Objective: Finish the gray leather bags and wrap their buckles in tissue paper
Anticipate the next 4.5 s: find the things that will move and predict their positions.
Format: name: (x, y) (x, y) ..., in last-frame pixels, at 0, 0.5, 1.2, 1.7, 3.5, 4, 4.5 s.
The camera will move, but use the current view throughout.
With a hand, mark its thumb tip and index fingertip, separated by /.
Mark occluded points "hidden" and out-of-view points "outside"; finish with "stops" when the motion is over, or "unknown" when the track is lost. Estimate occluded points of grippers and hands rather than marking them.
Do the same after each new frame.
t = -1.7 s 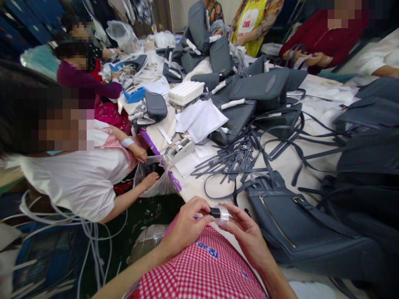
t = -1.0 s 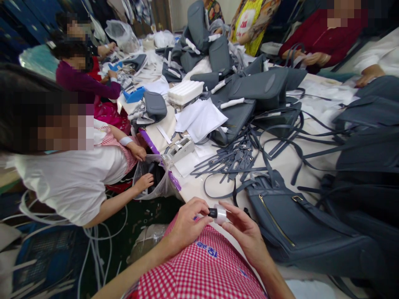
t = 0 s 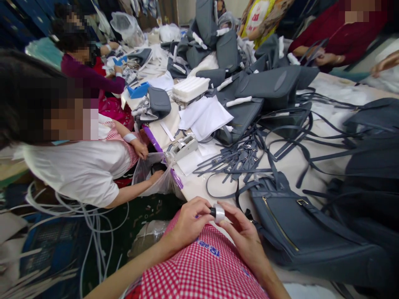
clear tape roll with black core: (219, 213) (216, 208) (216, 233) (215, 232) (221, 230) (217, 240) (216, 248)
left hand: (212, 216)/(212, 219) (217, 215)/(216, 204) (214, 245)/(217, 225) (215, 247)/(214, 225) (220, 242)/(217, 232) (220, 245)/(216, 241) (222, 268)/(211, 256)
right hand: (222, 222)/(220, 207) (219, 217)/(219, 200) (222, 245)/(219, 226) (218, 246)/(218, 220) (223, 241)/(221, 232) (220, 252)/(220, 251) (219, 257)/(213, 256)

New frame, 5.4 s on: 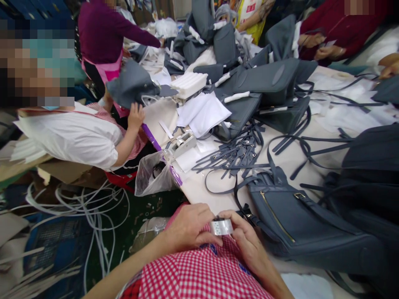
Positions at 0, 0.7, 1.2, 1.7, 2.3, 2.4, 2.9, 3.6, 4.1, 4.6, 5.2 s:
clear tape roll with black core: (221, 227) (246, 227) outside outside outside outside outside outside outside outside outside
left hand: (224, 249)/(215, 227) (252, 247)/(229, 227) (248, 256)/(248, 256) unknown
right hand: (229, 227)/(217, 224) (258, 227)/(243, 215) outside unknown

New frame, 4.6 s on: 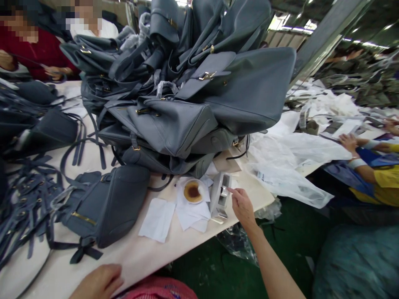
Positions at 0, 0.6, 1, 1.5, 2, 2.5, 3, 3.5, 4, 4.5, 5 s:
left hand: (133, 267)/(129, 276) (224, 194)/(229, 187) (224, 194)/(229, 188) (224, 193)/(228, 188) (218, 193)/(229, 187) (218, 193)/(229, 186) (218, 193)/(229, 187) (218, 193)/(228, 187) (218, 194)/(229, 187) (218, 194)/(228, 186) (215, 195)/(231, 186)
right hand: (235, 196)/(226, 189) (234, 195)/(228, 185) (231, 194)/(227, 192) (231, 191)/(230, 194) (234, 196)/(231, 196) (229, 193)/(228, 195) (229, 196)/(229, 195) (231, 192)/(230, 195) (231, 197)/(226, 193) (231, 192)/(230, 196) (234, 201)/(231, 203)

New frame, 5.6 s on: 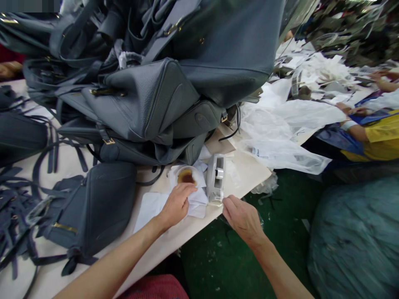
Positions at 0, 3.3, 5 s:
left hand: (185, 200)/(199, 192) outside outside
right hand: (227, 202)/(227, 209) (8, 265)/(33, 240) outside/(10, 275)

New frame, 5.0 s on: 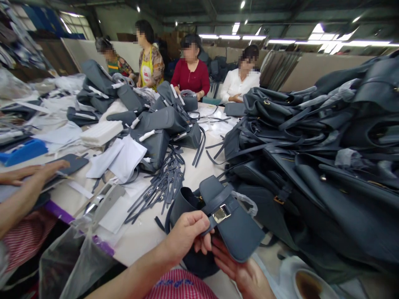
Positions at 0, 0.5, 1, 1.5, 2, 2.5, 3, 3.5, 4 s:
left hand: (212, 220)/(211, 233) (208, 214)/(198, 213) (228, 247)/(204, 212) (225, 243)/(209, 230) (225, 232)/(212, 231) (214, 221)/(210, 230) (215, 227)/(199, 232) (214, 228)/(208, 237) (214, 226)/(210, 238)
right hand: (245, 265)/(227, 247) (232, 233)/(237, 218) (226, 242)/(231, 229) (233, 238)/(230, 221) (233, 239)/(231, 221) (233, 238)/(232, 221) (222, 240)/(217, 234) (223, 237)/(217, 240) (222, 233)/(219, 231)

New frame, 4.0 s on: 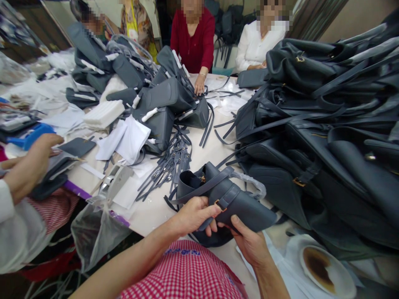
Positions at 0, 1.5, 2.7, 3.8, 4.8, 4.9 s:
gray leather backpack with gold buckle: (222, 203) (221, 204) (217, 203) (213, 202) (216, 209) (217, 209)
left hand: (222, 208)/(218, 219) (223, 197)/(223, 222) (234, 240)/(224, 256) (224, 223)/(213, 243) (234, 236)/(210, 219) (236, 233)/(213, 221)
right hand: (231, 215)/(228, 212) (241, 213)/(237, 208) (241, 224)/(243, 239) (227, 221)/(232, 234) (241, 227)/(241, 209) (242, 226)/(241, 207)

